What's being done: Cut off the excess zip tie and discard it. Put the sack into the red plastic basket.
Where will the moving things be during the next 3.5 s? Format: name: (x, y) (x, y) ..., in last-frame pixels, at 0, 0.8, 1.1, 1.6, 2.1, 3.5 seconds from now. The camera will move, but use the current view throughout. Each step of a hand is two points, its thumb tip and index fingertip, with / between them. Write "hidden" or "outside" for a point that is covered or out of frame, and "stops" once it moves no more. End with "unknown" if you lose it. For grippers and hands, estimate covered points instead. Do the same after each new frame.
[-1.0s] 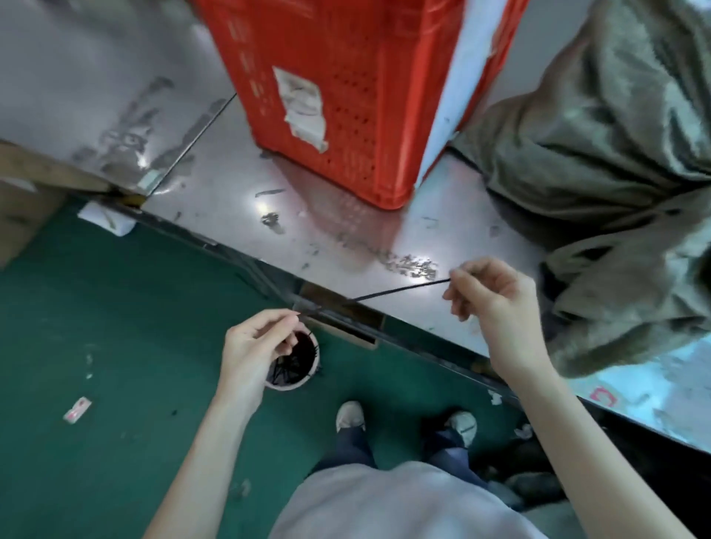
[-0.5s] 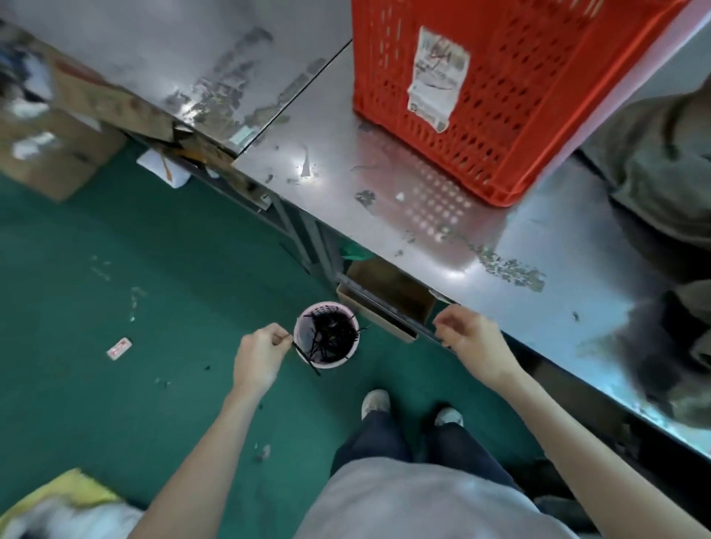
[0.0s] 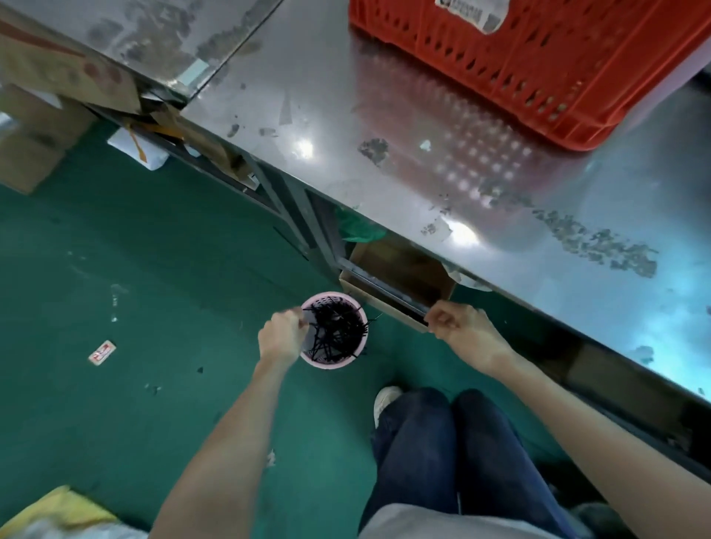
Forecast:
left hand: (300, 323)/(301, 321) (402, 310)/(426, 320) (680, 254)/outside outside outside outside
right hand: (432, 323)/(425, 325) (517, 341)/(504, 337) outside unknown

